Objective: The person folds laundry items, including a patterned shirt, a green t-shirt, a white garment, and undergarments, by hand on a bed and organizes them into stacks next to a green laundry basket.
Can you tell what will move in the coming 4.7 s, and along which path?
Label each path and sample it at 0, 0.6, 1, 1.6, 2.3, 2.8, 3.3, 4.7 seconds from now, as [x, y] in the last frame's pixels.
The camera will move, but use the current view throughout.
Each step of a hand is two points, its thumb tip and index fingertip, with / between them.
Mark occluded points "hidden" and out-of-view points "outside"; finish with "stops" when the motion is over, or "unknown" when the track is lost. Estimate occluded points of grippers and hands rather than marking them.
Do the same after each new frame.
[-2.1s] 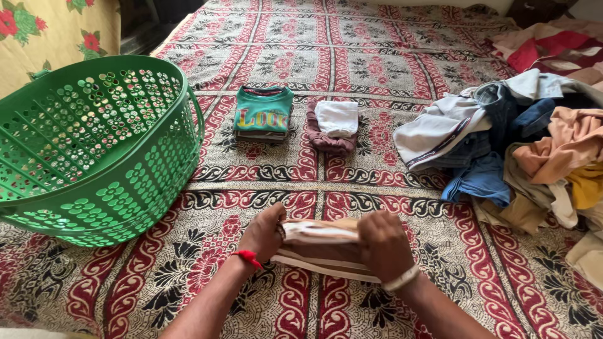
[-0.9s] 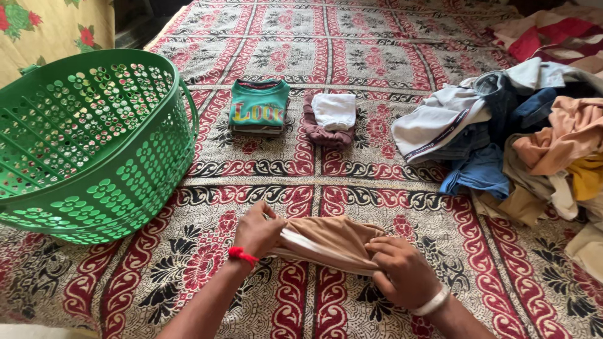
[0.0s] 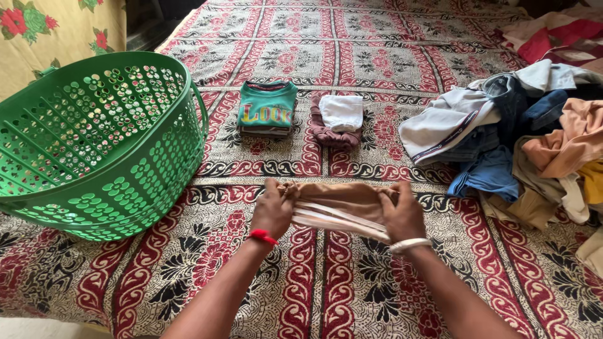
tan shorts with white stripes: [337, 207] [345, 214] [338, 216] [333, 214] [345, 218] [332, 216] [350, 217] [334, 206]
left hand: [291, 189]/[284, 192] [289, 200]/[284, 206] [289, 199]/[281, 209] [285, 197]/[278, 208] [287, 198]/[281, 208] [283, 198]/[276, 207] [337, 167]/[349, 195] [322, 203]/[335, 186]
right hand: [383, 194]/[387, 192] [311, 213]/[312, 195] [379, 204]/[393, 186] [339, 208]/[357, 187] [319, 220]/[333, 196] [330, 199]/[339, 183] [357, 189]/[356, 186] [362, 195]/[359, 202]

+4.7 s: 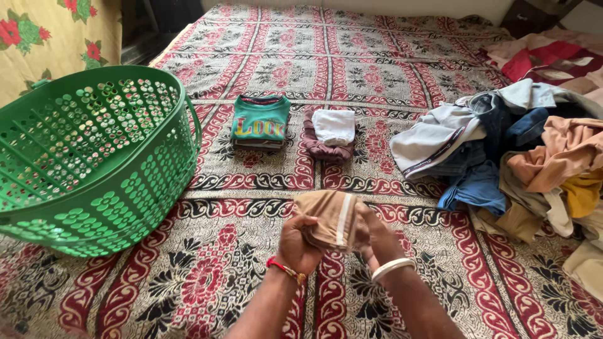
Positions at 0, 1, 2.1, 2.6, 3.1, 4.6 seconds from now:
tan shorts with white stripes: [330, 219] [339, 117] stops
peach ZARA t-shirt: [558, 155] [558, 155] [558, 155] [558, 155] [593, 138] [353, 238]
left hand: [317, 217]/[331, 200] [334, 119]/[320, 107] [338, 176]/[300, 152] [391, 204]/[384, 192] [449, 218]/[453, 214] [326, 198]/[324, 199]
right hand: [358, 209]/[354, 215] [347, 114]/[355, 111] [351, 167]/[373, 159] [457, 209]/[455, 211] [545, 173]/[548, 162] [373, 191]/[362, 191]

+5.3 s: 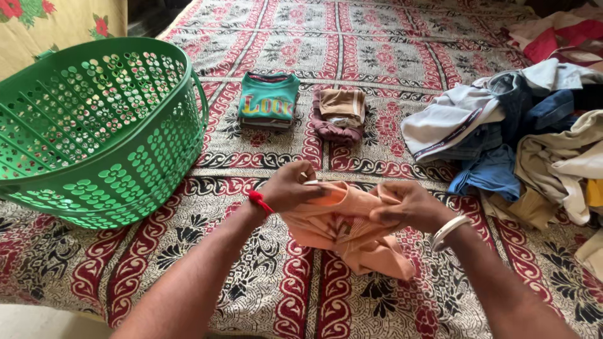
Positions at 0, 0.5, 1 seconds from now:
peach ZARA t-shirt: [344, 224] [357, 188] [349, 182]
left hand: [325, 193]/[316, 188] [312, 154]/[308, 148] [297, 130]/[294, 121]
right hand: [373, 210]/[376, 205] [415, 169]/[415, 178] [423, 185]/[418, 176]

